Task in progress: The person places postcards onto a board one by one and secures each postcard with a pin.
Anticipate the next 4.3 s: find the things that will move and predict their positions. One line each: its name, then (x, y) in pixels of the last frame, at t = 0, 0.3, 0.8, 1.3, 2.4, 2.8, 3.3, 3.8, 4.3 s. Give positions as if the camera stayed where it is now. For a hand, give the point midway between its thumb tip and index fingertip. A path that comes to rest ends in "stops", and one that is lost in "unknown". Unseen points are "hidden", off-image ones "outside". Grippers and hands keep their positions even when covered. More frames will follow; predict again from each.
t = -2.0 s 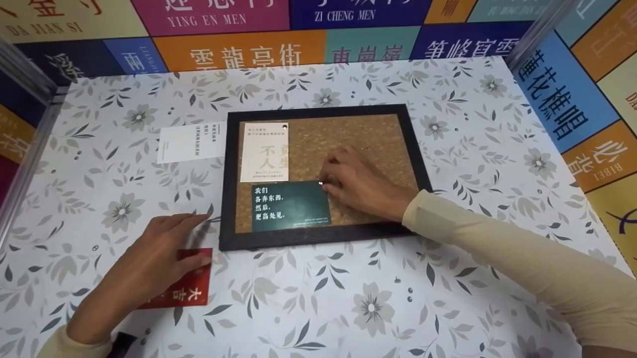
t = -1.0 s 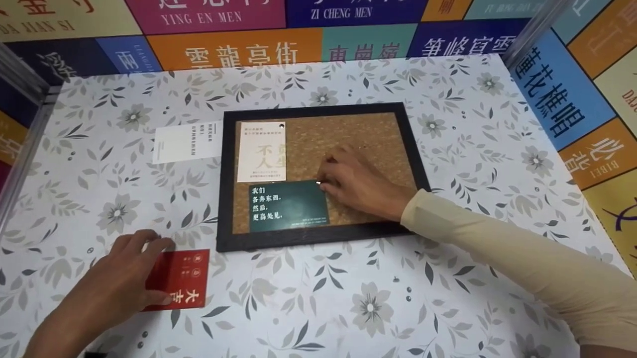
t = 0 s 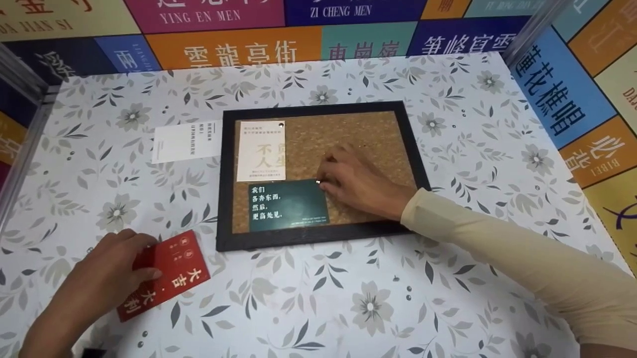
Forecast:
red postcard: (161, 275) (161, 273) (159, 237) (151, 220) (220, 193) (237, 184) (251, 176) (262, 168) (269, 160)
left hand: (165, 257) (156, 251) (148, 221) (142, 204) (206, 183) (222, 174) (239, 167) (252, 160) (258, 153)

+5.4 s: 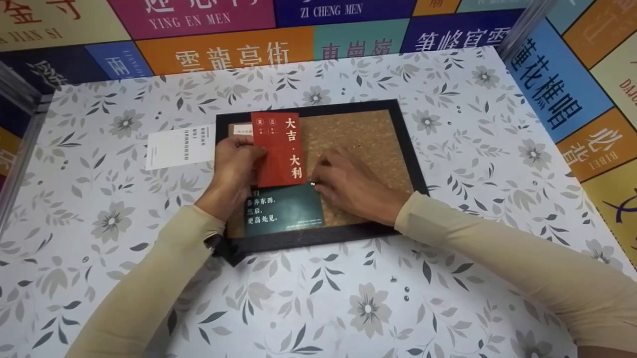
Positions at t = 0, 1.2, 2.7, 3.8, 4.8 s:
red postcard: (277, 149) (288, 143) (304, 149) stops
left hand: (270, 142) (281, 136) (293, 142) (296, 142) (301, 164)

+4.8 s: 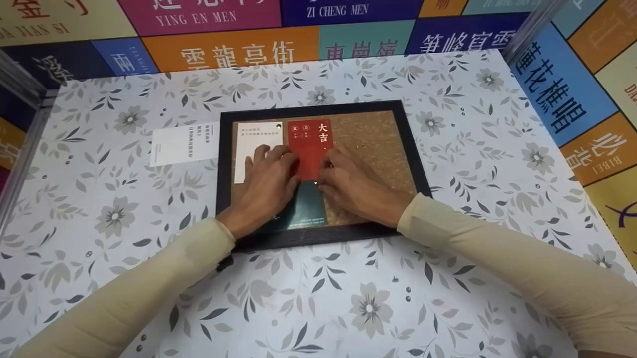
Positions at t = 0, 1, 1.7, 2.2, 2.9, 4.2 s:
right hand: (323, 180) (321, 178) (326, 193) (331, 209) (347, 240) (374, 267)

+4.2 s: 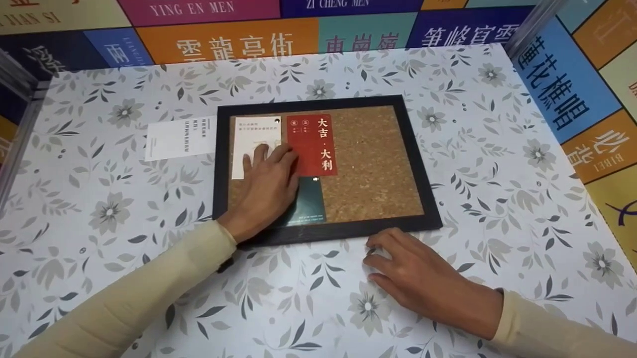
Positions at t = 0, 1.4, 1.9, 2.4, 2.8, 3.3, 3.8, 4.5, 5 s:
small metal pin: hidden (394, 278) (395, 278) (404, 253) (409, 242) (406, 231) (399, 218) (385, 202) (376, 187)
right hand: (374, 265) (401, 277) (403, 277) (411, 253) (417, 240) (414, 229) (408, 215) (393, 201) (383, 184)

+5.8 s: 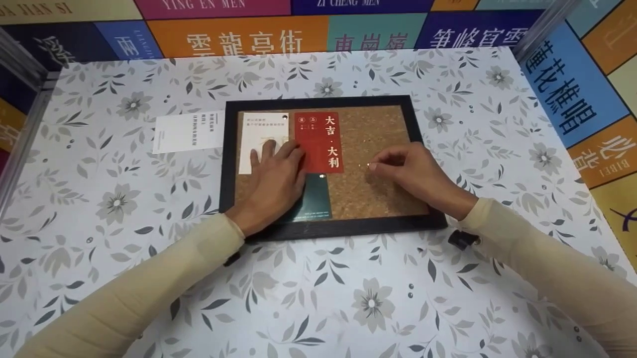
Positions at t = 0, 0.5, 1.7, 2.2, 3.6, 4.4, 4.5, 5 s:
small metal pin: (368, 165) (363, 154) (355, 137) (350, 128) (338, 112) stops
right hand: (375, 164) (372, 153) (365, 136) (359, 128) (345, 110) (341, 110) (342, 110) (346, 112)

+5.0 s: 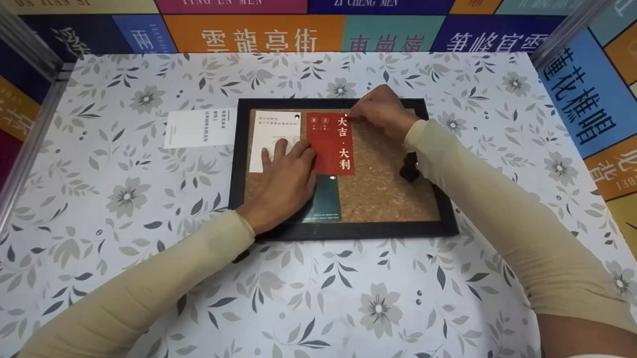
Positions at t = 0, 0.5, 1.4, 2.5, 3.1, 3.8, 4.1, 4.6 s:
left hand: (323, 157) (323, 157) (324, 157) (323, 156) (295, 138) (259, 128) (244, 125) (224, 120)

